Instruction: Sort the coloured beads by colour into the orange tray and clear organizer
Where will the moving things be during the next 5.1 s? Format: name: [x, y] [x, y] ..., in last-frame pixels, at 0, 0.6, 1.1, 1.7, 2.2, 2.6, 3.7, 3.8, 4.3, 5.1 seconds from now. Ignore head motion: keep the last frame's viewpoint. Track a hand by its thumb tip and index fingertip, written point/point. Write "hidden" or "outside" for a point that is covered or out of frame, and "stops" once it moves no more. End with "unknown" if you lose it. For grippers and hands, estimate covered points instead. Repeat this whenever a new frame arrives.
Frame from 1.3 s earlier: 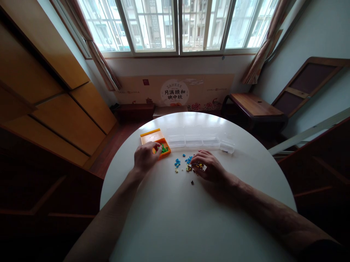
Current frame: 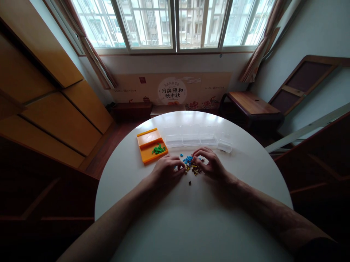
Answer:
green bead: [185, 167] [170, 154] [157, 148] hidden hidden hidden hidden hidden hidden hidden
left hand: [185, 169]/[184, 170] [170, 154]/[169, 156] [156, 149]/[157, 149] [169, 156]/[169, 158] [174, 162]/[174, 163] [174, 163]/[175, 165] [176, 165]/[176, 166] [177, 165]/[177, 166] [175, 170]/[179, 166] [178, 169]/[178, 169]
right hand: [194, 158]/[194, 161] [200, 150]/[198, 156] [200, 151]/[198, 156] [205, 153]/[203, 154] [202, 163]/[203, 163] [204, 154]/[203, 155] [197, 146]/[194, 145] [198, 148]/[195, 148] [196, 162]/[193, 159] [193, 166]/[192, 166]

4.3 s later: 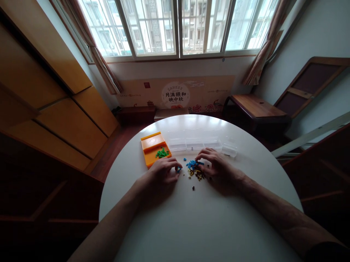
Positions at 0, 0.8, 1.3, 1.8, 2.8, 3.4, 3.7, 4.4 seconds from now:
dark brown bead: hidden hidden hidden hidden [192, 161] [193, 145] stops
left hand: [179, 175]/[183, 170] [182, 173]/[181, 174] [182, 172]/[183, 172] [182, 173]/[182, 170] [189, 168]/[190, 167] [191, 165]/[191, 163] [190, 169]/[192, 167] [188, 167]/[189, 164]
right hand: [200, 166]/[197, 163] [197, 171]/[196, 171] [196, 170]/[196, 170] [195, 171]/[195, 172] [195, 163]/[193, 162] [195, 144]/[195, 143] [199, 149]/[198, 151] [196, 162]/[197, 162]

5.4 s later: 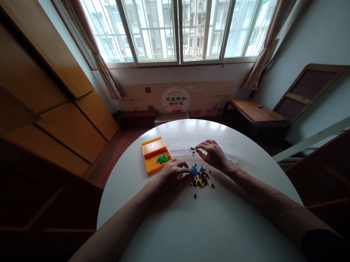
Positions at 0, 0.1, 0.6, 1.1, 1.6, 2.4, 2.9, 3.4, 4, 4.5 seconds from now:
small brown bead: hidden hidden hidden hidden hidden hidden hidden hidden [196, 167] [201, 151]
left hand: [190, 176]/[193, 175] [190, 176]/[192, 175] [190, 174]/[191, 174] [189, 170]/[190, 171] [188, 165]/[189, 165] [190, 167]/[189, 167] [186, 172]/[188, 170] [189, 175]/[191, 174] [190, 173]/[190, 174] [190, 172]/[191, 172]
right hand: [197, 151]/[195, 151] [197, 155]/[195, 155] [197, 167]/[195, 168] [200, 156]/[198, 157] [202, 154]/[199, 153] [196, 167]/[194, 167] [197, 175]/[195, 173] [197, 173]/[194, 173] [197, 170]/[196, 171] [204, 150]/[203, 151]

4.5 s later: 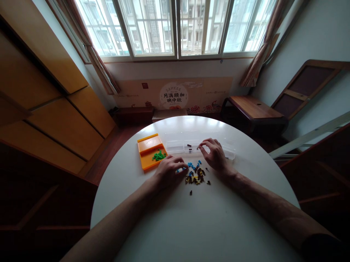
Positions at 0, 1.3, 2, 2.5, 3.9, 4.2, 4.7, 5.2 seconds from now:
right hand: [200, 147]/[199, 148] [196, 159]/[193, 159] [192, 167]/[189, 166] [192, 160]/[191, 159] [198, 154]/[196, 154] [191, 166]/[190, 164] [191, 166]/[189, 166] [196, 152]/[195, 153]

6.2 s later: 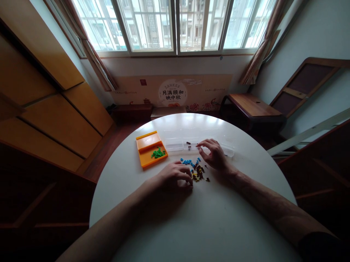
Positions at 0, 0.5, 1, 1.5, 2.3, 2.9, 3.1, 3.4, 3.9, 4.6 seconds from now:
dark brown bead: [191, 186] [186, 161] hidden hidden hidden hidden hidden hidden hidden hidden
left hand: [191, 188]/[192, 187] [187, 161]/[186, 163] [188, 164]/[188, 165] [184, 161]/[184, 164] [187, 174]/[190, 172] [187, 175]/[187, 175] [187, 173]/[187, 174] [186, 166]/[185, 167] [185, 164]/[184, 165] [188, 181]/[189, 176]
right hand: [200, 148]/[197, 148] [190, 168]/[187, 163] [189, 168]/[187, 165] [193, 158]/[192, 159] [199, 148]/[197, 150] [198, 151]/[196, 152] [197, 152]/[195, 153] [192, 166]/[189, 164] [191, 168]/[189, 167] [199, 147]/[199, 148]

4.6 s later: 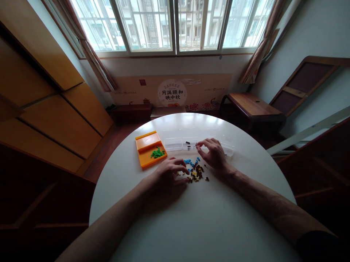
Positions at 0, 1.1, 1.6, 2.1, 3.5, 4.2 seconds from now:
left hand: [188, 181]/[188, 176] [187, 166]/[185, 167] [193, 146]/[189, 149] [188, 145]/[188, 147] [191, 169]/[192, 165] [188, 168]/[188, 166]
right hand: [198, 147]/[198, 147] [196, 152]/[194, 152] [191, 152]/[192, 149] [190, 146]/[188, 145] [199, 167]/[197, 168] [197, 146]/[196, 146]

